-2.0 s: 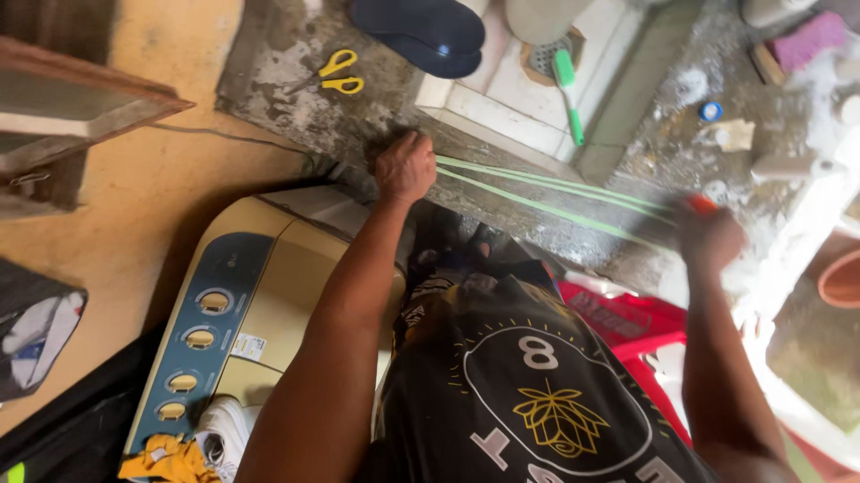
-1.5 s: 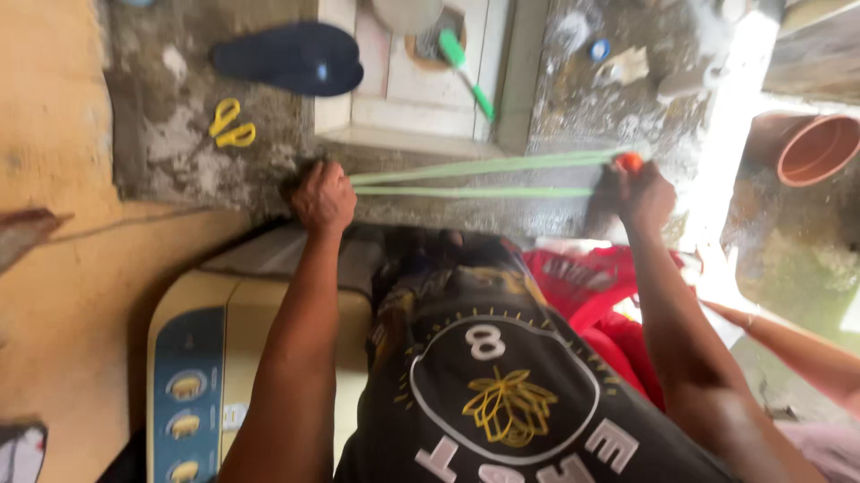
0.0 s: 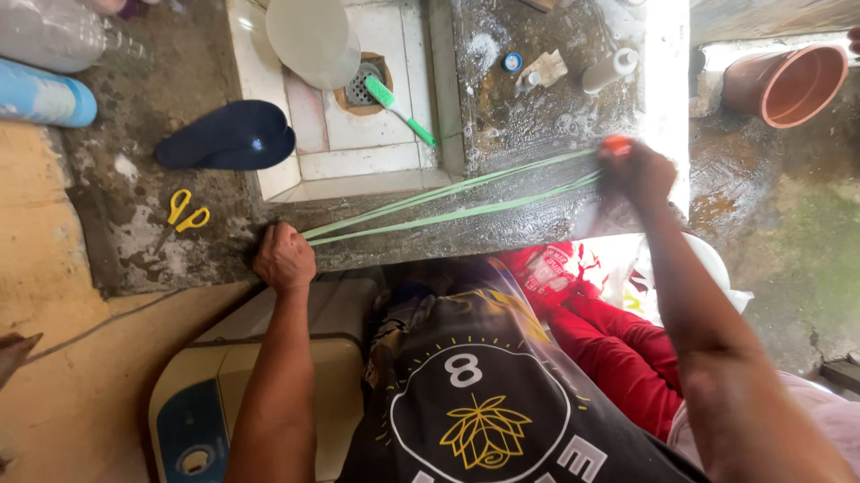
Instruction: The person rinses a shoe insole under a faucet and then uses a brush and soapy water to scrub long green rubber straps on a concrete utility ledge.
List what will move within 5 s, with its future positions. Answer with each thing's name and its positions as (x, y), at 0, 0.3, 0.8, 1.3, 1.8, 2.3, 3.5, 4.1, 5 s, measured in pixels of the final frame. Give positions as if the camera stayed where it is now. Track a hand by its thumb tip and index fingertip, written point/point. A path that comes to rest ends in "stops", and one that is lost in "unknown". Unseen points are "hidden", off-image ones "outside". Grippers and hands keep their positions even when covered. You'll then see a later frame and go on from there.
orange scrub brush: (615, 149) (457, 177) (472, 163) (522, 146) (500, 149) (622, 122) (423, 209) (371, 204) (559, 133)
right hand: (597, 151)/(608, 147) (473, 177)/(487, 159) (482, 165)/(492, 150) (511, 155)/(524, 147) (491, 164)/(504, 154) (591, 126)/(608, 132) (441, 213)/(438, 196) (384, 220)/(390, 197) (536, 140)/(557, 151)

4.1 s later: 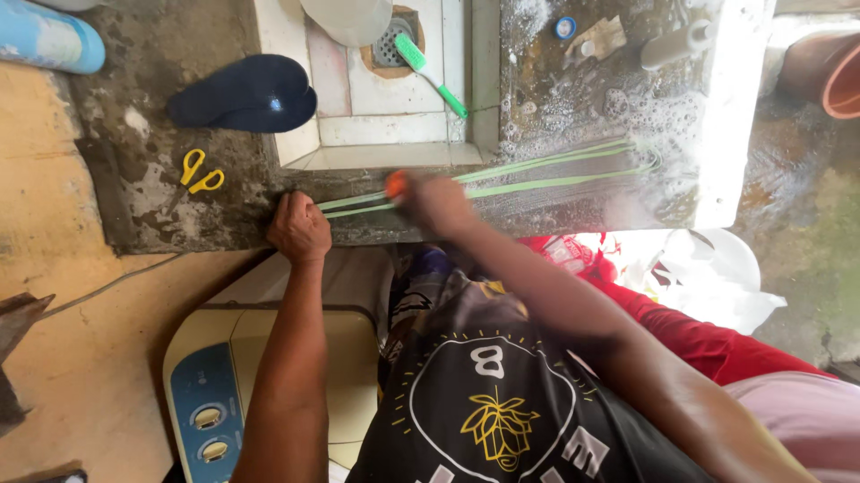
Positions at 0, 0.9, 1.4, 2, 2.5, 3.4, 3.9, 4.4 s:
orange scrub brush: (399, 188) (609, 126) (656, 147) (732, 147) (695, 209) (691, 227) (697, 191) (431, 187)
bunch of long green straps: (477, 182) (477, 184) (479, 177) (497, 177) (505, 179) outside (625, 156) (565, 171)
left hand: (299, 198)/(307, 208) (300, 200)/(306, 207) (303, 198)/(309, 209) (308, 200)/(316, 203) (625, 178)/(638, 146) outside (531, 148)/(544, 151) (423, 215)/(416, 208)
right hand: (412, 206)/(419, 182) (583, 132)/(603, 144) (617, 150)/(644, 153) (740, 122)/(735, 139) (734, 200)/(713, 213) (728, 219)/(711, 221) (727, 185)/(708, 186) (439, 193)/(450, 171)

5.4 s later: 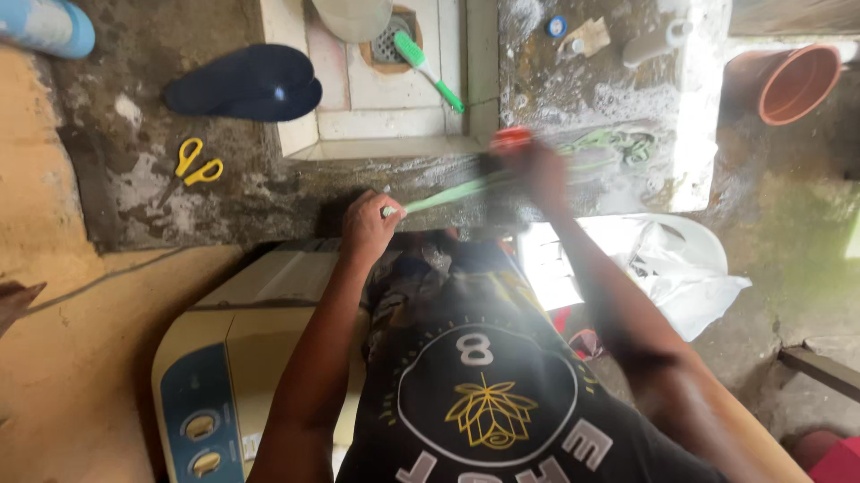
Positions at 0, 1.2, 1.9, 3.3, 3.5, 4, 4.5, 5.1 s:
orange scrub brush: (509, 142) (598, 121) (471, 140) (609, 131) (473, 153) (471, 147) (462, 143) (458, 171)
bunch of long green straps: (500, 176) (512, 153) (543, 143) (500, 165) (544, 147) (525, 148) (517, 147) (508, 149)
left hand: (403, 210)/(395, 207) (413, 173)/(397, 182) (392, 187)/(380, 186) (355, 187)/(341, 195) (354, 183)/(341, 190) (350, 182)/(337, 191) (350, 181)/(337, 190) (348, 180)/(333, 185)
right hand: (505, 155)/(520, 148) (583, 119)/(600, 127) (487, 154)/(485, 135) (593, 147)/(596, 132) (482, 172)/(486, 155) (486, 160)/(491, 143) (475, 164)/(480, 152) (480, 169)/(487, 152)

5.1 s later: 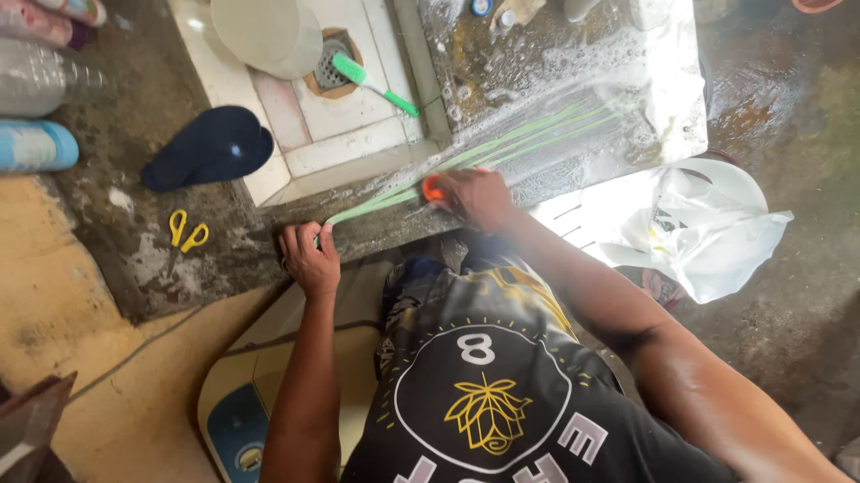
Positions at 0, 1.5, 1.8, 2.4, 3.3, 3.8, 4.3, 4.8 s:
orange scrub brush: (435, 189) (382, 182) (574, 98) (632, 96) (637, 112) (605, 117) (562, 104) (563, 105)
bunch of long green straps: (477, 158) (467, 147) (448, 164) (399, 174) (423, 166) (403, 197) (409, 211) (393, 238)
left hand: (329, 223)/(318, 230) (292, 223)/(284, 233) (292, 227)/(281, 233) (478, 133)/(472, 125) (521, 132)/(515, 121) (526, 139)/(531, 126) (524, 128)/(524, 108) (531, 148)/(525, 134)
right hand: (456, 182)/(460, 164) (404, 195)/(394, 172) (563, 105)/(575, 102) (611, 117)/(611, 105) (610, 133)/(621, 116) (577, 141)/(596, 129) (545, 139)/(560, 121) (524, 179)/(545, 115)

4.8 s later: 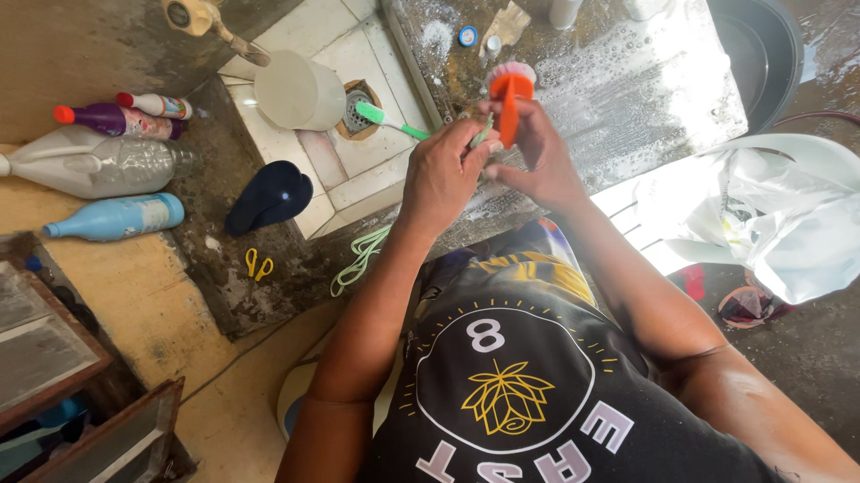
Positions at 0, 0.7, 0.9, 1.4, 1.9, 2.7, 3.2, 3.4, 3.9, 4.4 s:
orange scrub brush: (509, 101) (645, 30) (617, 92) (494, 166) (560, 135) (427, 146) (331, 155) (401, 239) (406, 243) (413, 220)
bunch of long green straps: (384, 237) (502, 103) (513, 146) (576, 164) (518, 181) (483, 209) (455, 213) (474, 200) (484, 195) (474, 179)
left hand: (491, 143)/(485, 133) (374, 128)/(378, 124) (417, 177)/(417, 174) (440, 229)/(443, 223) (433, 228)/(436, 220) (382, 245)/(377, 242) (376, 241)/(368, 236) (367, 245)/(359, 240) stops
right hand: (490, 170)/(497, 112) (634, 92)/(652, 64) (617, 131)/(624, 104) (493, 182)/(496, 168) (552, 151)/(574, 139) unknown

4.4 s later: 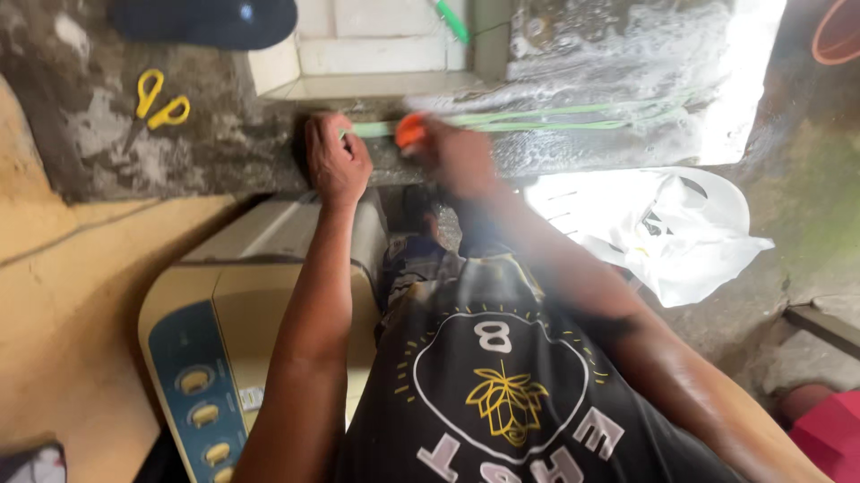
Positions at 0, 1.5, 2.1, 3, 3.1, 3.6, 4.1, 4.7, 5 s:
orange scrub brush: (411, 133) (444, 119) (483, 128) (488, 106) (492, 130) (518, 110) (537, 108) (628, 77) (690, 125)
bunch of long green straps: (517, 121) (512, 110) (456, 137) (455, 131) (454, 136) (456, 128) (452, 130) (465, 124) (491, 119)
left hand: (348, 136)/(346, 127) (404, 151)/(407, 147) (388, 148)/(389, 143) (368, 151)/(368, 147) (365, 149)/(364, 145) (365, 147)/(365, 142) (361, 145)/(361, 142) (363, 145)/(364, 139) (437, 130)/(438, 117)
right hand: (435, 147)/(444, 118) (444, 135)/(449, 108) (508, 129)/(498, 105) (515, 114)/(518, 87) (519, 130)/(507, 107) (518, 121)/(516, 106) (532, 124)/(531, 110) (611, 86)/(632, 88) (712, 109)/(686, 126)

